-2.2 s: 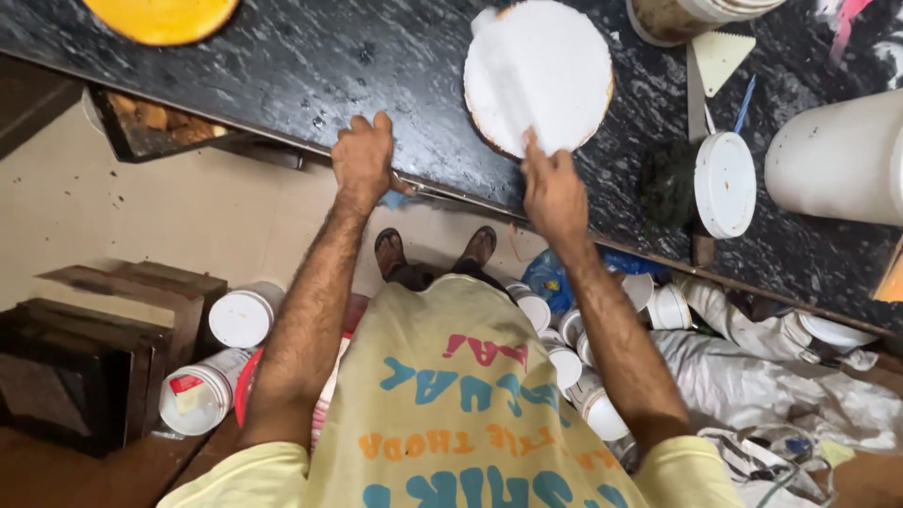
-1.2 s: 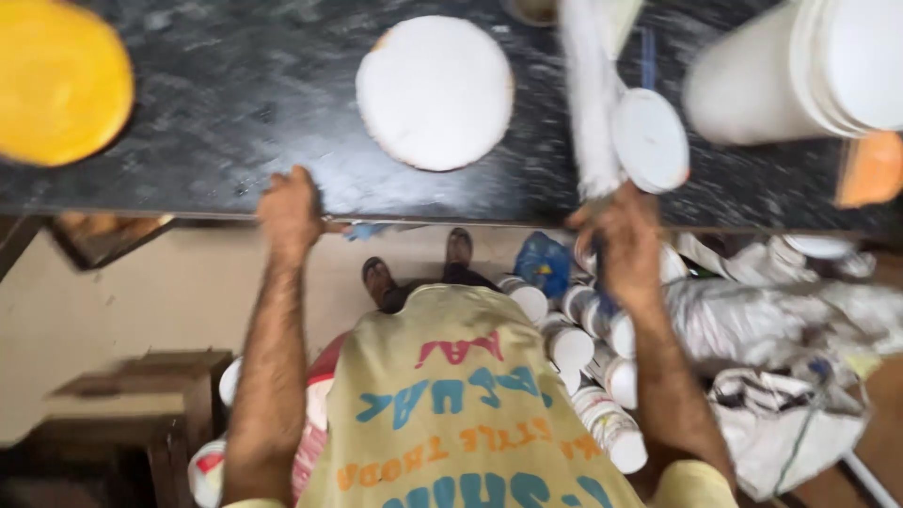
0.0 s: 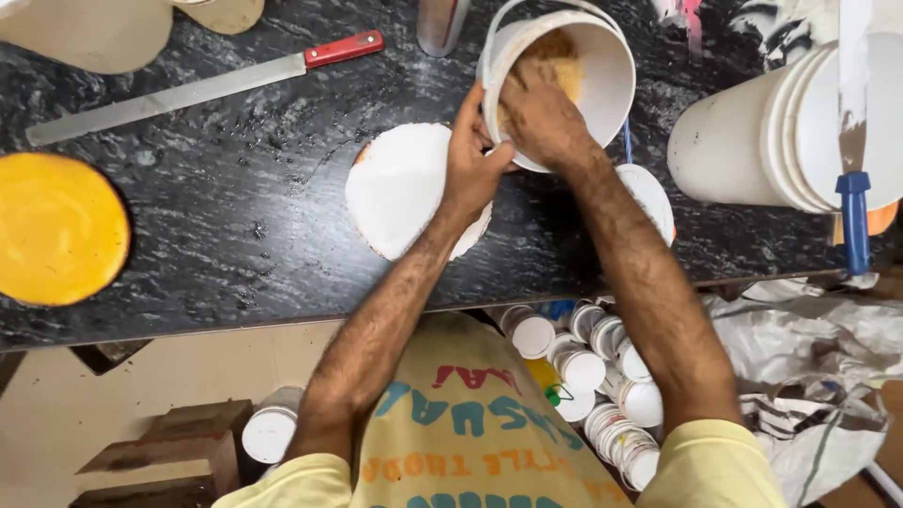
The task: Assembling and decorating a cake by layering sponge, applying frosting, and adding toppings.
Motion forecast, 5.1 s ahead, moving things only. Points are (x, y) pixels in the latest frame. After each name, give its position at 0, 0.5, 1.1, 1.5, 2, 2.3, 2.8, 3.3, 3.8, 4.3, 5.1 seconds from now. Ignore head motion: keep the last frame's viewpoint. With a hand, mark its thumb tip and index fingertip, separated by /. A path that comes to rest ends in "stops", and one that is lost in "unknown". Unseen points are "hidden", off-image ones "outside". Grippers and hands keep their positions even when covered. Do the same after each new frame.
small white bucket of golden crumbs: (559, 85) (471, 156) (214, 319) stops
left hand: (514, 147)/(489, 77) (489, 130)/(466, 93) (296, 269)/(260, 252) (304, 271)/(269, 248) (301, 273)/(268, 249) (299, 274)/(267, 250) (304, 272)/(273, 248) (308, 273)/(277, 250) (305, 273)/(274, 252) (299, 274)/(269, 253) (294, 275)/(271, 253)
right hand: (512, 120)/(500, 78) (548, 75)/(537, 70) (381, 193)/(380, 190) (374, 181)/(367, 171) (344, 218)/(342, 214) (382, 156)/(375, 152) (445, 209)/(441, 201) (442, 171)/(445, 165) (408, 253)/(406, 249) (353, 231)/(353, 233) (410, 212)/(409, 209)

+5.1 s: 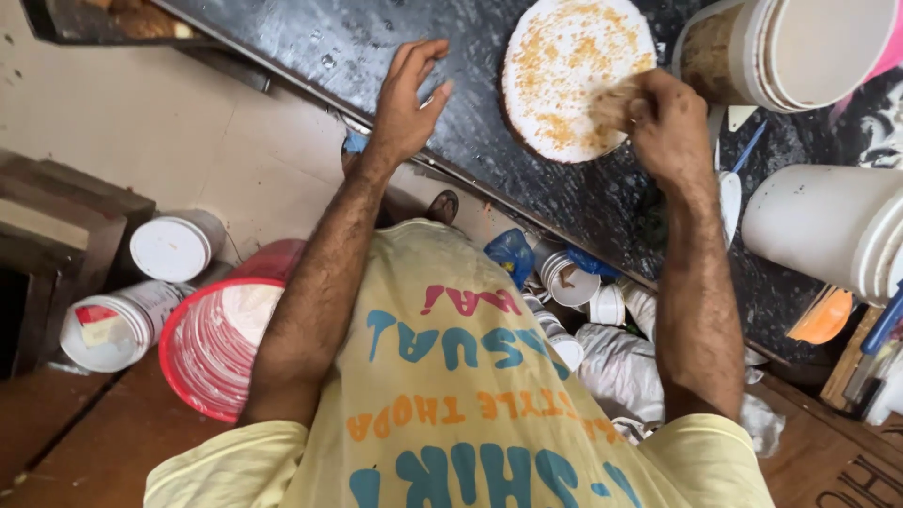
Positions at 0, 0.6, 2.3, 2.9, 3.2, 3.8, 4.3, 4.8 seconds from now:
round yellow sponge layer: hidden hidden outside outside outside outside outside (500, 44)
left hand: (449, 87)/(447, 43) (448, 80)/(449, 40) (227, 57)/(199, 33) outside outside outside outside (354, 21)/outside
right hand: (637, 94)/(629, 90) (701, 56)/(684, 53) (699, 158)/(710, 156) (563, 421)/(527, 348) (806, 497)/(784, 406) (456, 69)/(462, 47) (502, 55)/(523, 38) (532, 124)/(546, 87)

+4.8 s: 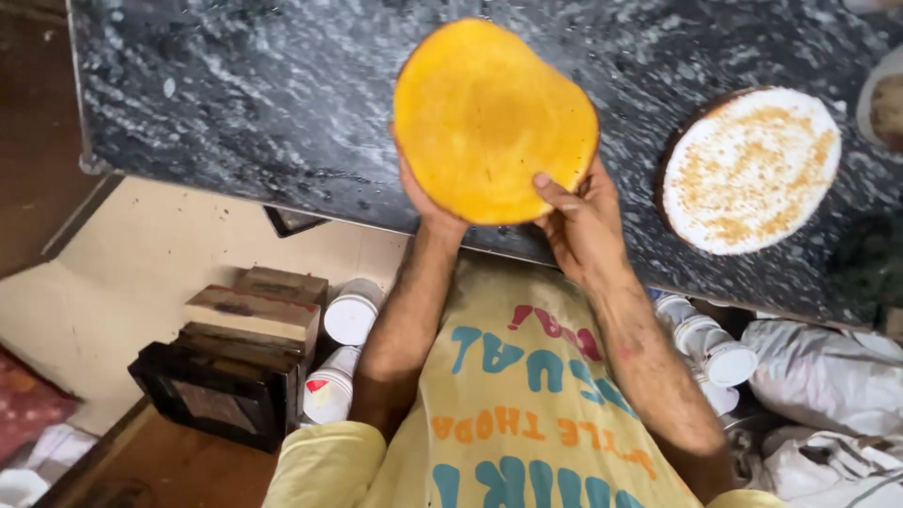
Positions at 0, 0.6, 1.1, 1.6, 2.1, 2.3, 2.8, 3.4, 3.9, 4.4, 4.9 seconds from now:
small white bucket of golden crumbs: (885, 104) (885, 104) (885, 104) (885, 104) (885, 104) (885, 104) (885, 104) (885, 104) (885, 104) outside (902, 328)
round white bucket lid: (869, 214) (869, 214) (869, 214) (869, 214) (869, 214) (869, 214) (869, 214) (869, 214) outside outside (830, 330)
round yellow sponge layer: (494, 124) (609, 158) (633, 108) (650, 110) (662, 100) (659, 102) (635, 83) (655, 107) (776, 131) stops
left hand: (401, 131)/(445, 99) (503, 120)/(572, 115) (558, 89)/(541, 61) (658, 131)/(658, 65) (700, 157)/(721, 92) (631, 119)/(615, 60) (540, 95)/(520, 53) (656, 163)/(659, 80) (812, 93)/(775, 48) (890, 22)/outside (855, 304)/(851, 242)
right hand: (541, 176)/(554, 139) (661, 187)/(672, 157) (701, 133)/(726, 120) (725, 169)/(729, 157) (717, 171)/(720, 153) (702, 129)/(729, 97) (586, 102)/(633, 37) (692, 225)/(734, 191) (887, 234)/outside outside (858, 355)/(851, 335)

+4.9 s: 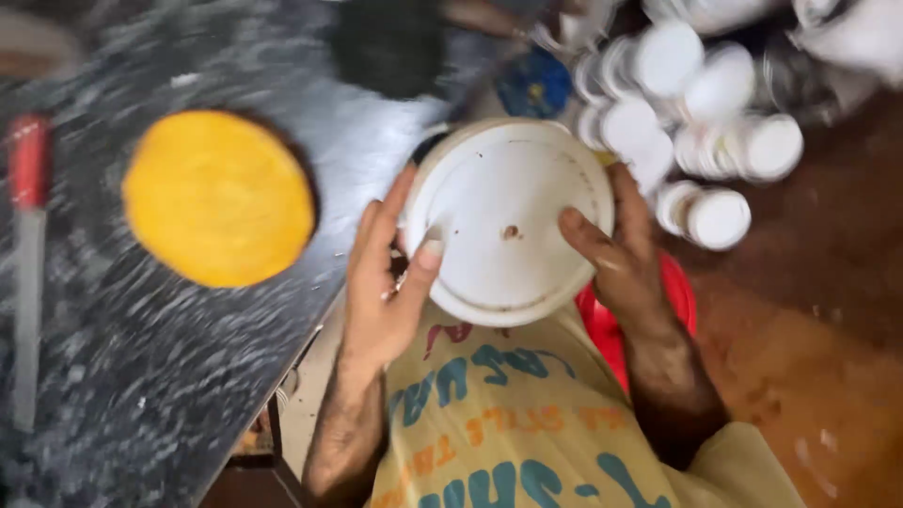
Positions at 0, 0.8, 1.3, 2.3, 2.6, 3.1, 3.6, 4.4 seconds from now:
small white bucket of golden crumbs: (508, 212) (699, 175) hidden hidden hidden hidden hidden hidden
round white bucket lid: (511, 229) (710, 177) hidden hidden hidden hidden hidden hidden
round yellow sponge layer: (219, 198) (219, 198) (219, 198) (290, 245) (308, 218) (320, 212) (299, 233) (288, 232)
long knife with dark wooden handle: (421, 29) (421, 29) (421, 29) (421, 29) (421, 29) (524, 33) (499, 81) (345, 182)
left hand: (438, 245)/(410, 180) (483, 327)/(469, 298) (517, 338)/(498, 309) (353, 193)/(286, 182) (392, 147)/(319, 119) (296, 198)/(253, 189) (414, 157)/(362, 120) (270, 194)/(250, 182)
right hand: (569, 213)/(582, 174) (680, 185)/(683, 178) (579, 278)/(578, 255) (488, 126)/(488, 98) (597, 74)/(600, 36) (636, 105)/(635, 64) (544, 197)/(549, 187) (397, 267)/(398, 247)

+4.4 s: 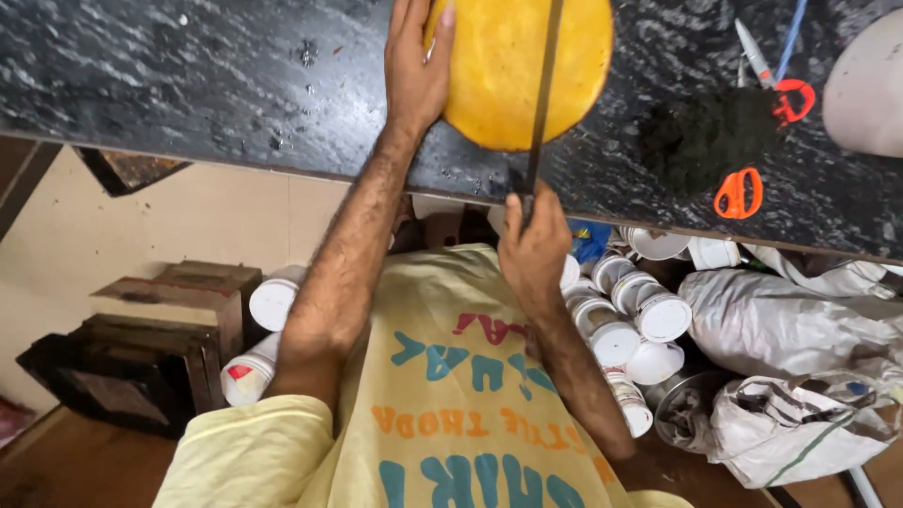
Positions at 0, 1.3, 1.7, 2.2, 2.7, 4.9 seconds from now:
round yellow sponge layer: (519, 59) (538, 57) (532, 59) (521, 54) (514, 63) (486, 81)
long knife with dark wooden handle: (545, 78) (621, 117) (625, 105) (639, 103) (616, 109) (515, 80)
left hand: (448, 16)/outside (477, 34)/outside (485, 33)/outside (587, 96)/(577, 21) (448, 32)/outside (310, 23)/(327, 18)
right hand: (514, 198)/(530, 180) (577, 223)/(606, 192) (581, 212)/(607, 187) (578, 216)/(604, 189) (555, 216)/(584, 188) (605, 142)/(620, 98)

